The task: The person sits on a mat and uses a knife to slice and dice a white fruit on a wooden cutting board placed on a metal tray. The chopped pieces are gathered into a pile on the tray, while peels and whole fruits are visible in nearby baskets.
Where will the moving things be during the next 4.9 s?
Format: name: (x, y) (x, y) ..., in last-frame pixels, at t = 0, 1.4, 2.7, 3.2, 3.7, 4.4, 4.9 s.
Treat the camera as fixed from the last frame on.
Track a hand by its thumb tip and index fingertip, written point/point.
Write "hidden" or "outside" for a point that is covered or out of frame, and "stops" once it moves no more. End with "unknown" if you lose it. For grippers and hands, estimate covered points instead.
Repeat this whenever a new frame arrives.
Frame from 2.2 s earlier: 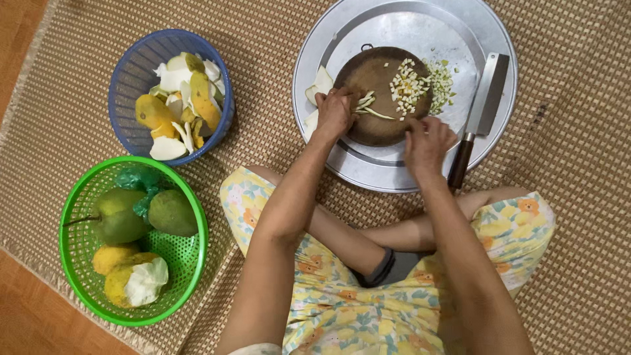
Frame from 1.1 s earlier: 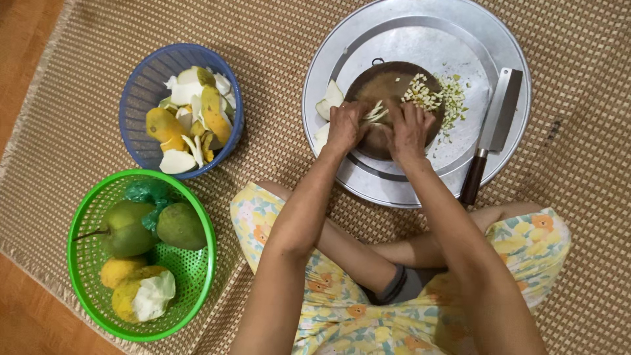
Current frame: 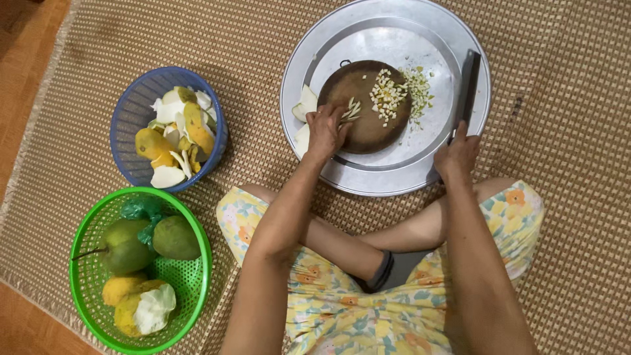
cleaver knife with wooden handle: (464, 108) (407, 114) (360, 131) (364, 131) (345, 122) (356, 137) (338, 114)
bunch of white fruit strips: (350, 111) (337, 114) (344, 114) (343, 107) (340, 107) (339, 107) (335, 108)
pile of diced fruit pieces: (389, 94) (412, 92) stops
left hand: (349, 127)/(346, 108) (386, 129)/(383, 108) (343, 118)/(343, 109) (339, 115)/(338, 109) (338, 119)/(339, 113) stops
right hand: (443, 144)/(464, 119) (409, 151)/(416, 126) (380, 177)/(375, 148) (379, 185)/(375, 154) (371, 175)/(362, 139) (382, 196)/(377, 163) (364, 166)/(353, 130)

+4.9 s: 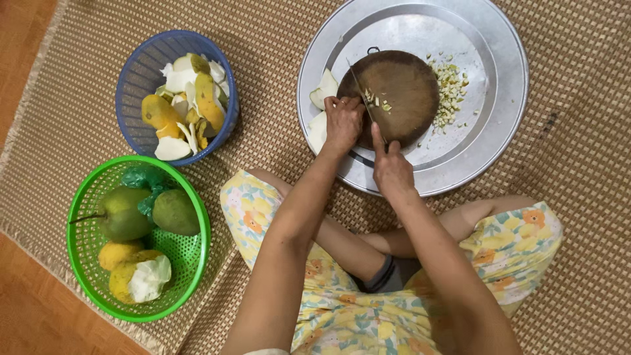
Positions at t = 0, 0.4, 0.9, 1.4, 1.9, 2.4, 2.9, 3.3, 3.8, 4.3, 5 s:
cleaver knife with wooden handle: (368, 108) (387, 136) (381, 134) (371, 113) (385, 139) (365, 104) (400, 125) (381, 135) (370, 116) (387, 141) (366, 107)
right hand: (385, 164)/(379, 126) (400, 190)/(400, 156) (401, 191)/(395, 155) (392, 167)/(382, 130) (405, 195)/(400, 160) (387, 156)/(376, 120) (407, 178)/(410, 146) (406, 192)/(395, 155) (391, 171)/(382, 133) (407, 190)/(401, 158) (386, 160)/(377, 123)

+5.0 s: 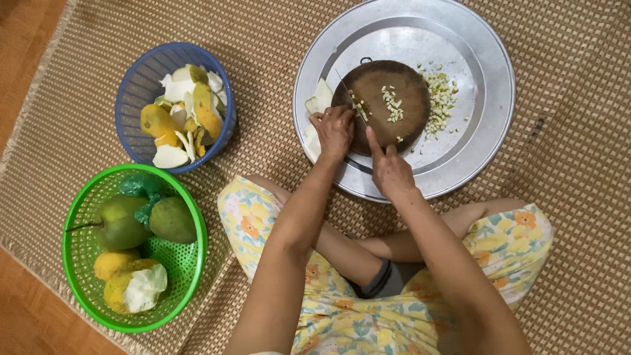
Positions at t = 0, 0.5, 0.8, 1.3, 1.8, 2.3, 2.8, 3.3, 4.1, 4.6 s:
cleaver knife with wooden handle: (361, 112) (393, 141) (381, 145) (361, 120) (394, 136) (378, 140) (377, 142) (360, 118) (371, 144) (356, 119)
right hand: (382, 164)/(372, 128) (403, 191)/(404, 161) (400, 192)/(394, 161) (385, 169)/(373, 134) (400, 187)/(403, 155) (387, 182)/(391, 153) (390, 189)/(390, 158) (378, 170)/(372, 137) (384, 193)/(384, 163) (376, 172)/(369, 134)

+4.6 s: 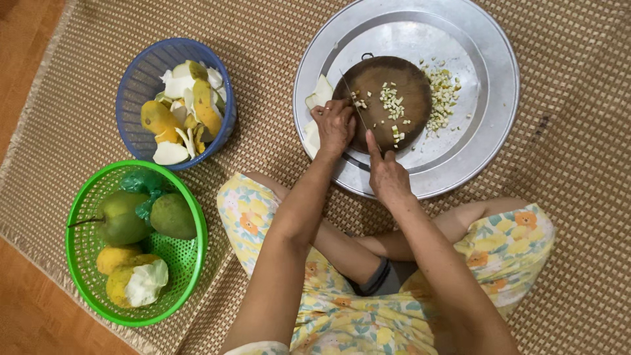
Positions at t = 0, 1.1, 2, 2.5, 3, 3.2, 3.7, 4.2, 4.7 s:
cleaver knife with wooden handle: (361, 116) (366, 128) (357, 129) (416, 115) (447, 109) (444, 106) (436, 115) (462, 99) (486, 103)
pile of diced fruit pieces: (442, 97) (442, 97) (442, 97) (442, 97) (442, 97) (441, 93) (440, 94) (441, 95) (444, 83)
left hand: (353, 118)/(354, 110) (350, 115)/(352, 109) (332, 97)/(330, 89) (379, 121)/(377, 92) (416, 146)/(390, 92) (416, 136)/(386, 76) (412, 119)/(411, 70) (430, 91)/(442, 61) (414, 129)/(402, 83)
right hand: (380, 170)/(374, 132) (376, 179)/(376, 148) (371, 168)/(374, 137) (419, 161)/(427, 130) (441, 152)/(459, 123) (439, 158)/(456, 130) (430, 157)/(445, 129) (447, 148)/(461, 122) (463, 147)/(478, 125)

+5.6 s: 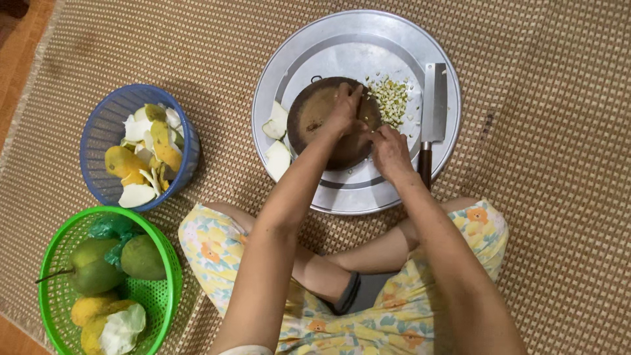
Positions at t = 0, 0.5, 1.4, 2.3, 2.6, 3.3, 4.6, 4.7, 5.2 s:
pile of diced fruit pieces: (390, 101) (390, 101) (390, 101) (394, 98) (390, 87) (387, 80) stops
left hand: (364, 130)/(361, 87) (374, 102)/(376, 89) (348, 153)/(344, 128) (355, 167)/(356, 133) (355, 164)/(355, 132) (360, 160)/(355, 133) (356, 164)/(354, 131) stops
right hand: (375, 145)/(367, 136) (377, 158)/(372, 151) (396, 145)/(394, 130) (384, 137)/(421, 100) (385, 112)/(414, 86) (395, 137)/(407, 125) (398, 135)/(392, 115) (398, 130)/(397, 103) (421, 153)/(447, 120)

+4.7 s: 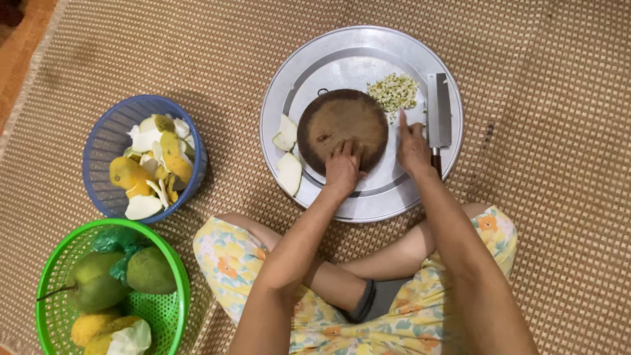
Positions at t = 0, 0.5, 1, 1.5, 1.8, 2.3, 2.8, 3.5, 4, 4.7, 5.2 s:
cleaver knife with wooden handle: (439, 130) (443, 134) (427, 114) (366, 148) (338, 177) (372, 145) (388, 142) (409, 141) (409, 141) (374, 143) (376, 145)
white fruit slice with green skin: (289, 173) (289, 173) (289, 173) (288, 172) (292, 170) (322, 151) (321, 147) (321, 147) (327, 161) (333, 145) (353, 152)
left hand: (364, 176)/(361, 144) (362, 176)/(362, 145) (345, 171)/(340, 159) (286, 161)/(278, 149) (286, 155)/(283, 149) (313, 145)/(307, 123) (346, 122)/(373, 92) (367, 129)/(404, 103) (338, 124)/(334, 115) (325, 145)/(322, 138) (340, 146)/(338, 143)
right hand: (404, 143)/(403, 116) (426, 166)/(452, 133) (423, 155)/(433, 128) (372, 188)/(376, 158) (354, 208)/(352, 181) (381, 192)/(382, 165) (393, 189)/(409, 162) (410, 172)/(404, 169) (408, 174)/(402, 175) (384, 185)/(387, 164) (380, 183)/(388, 160)

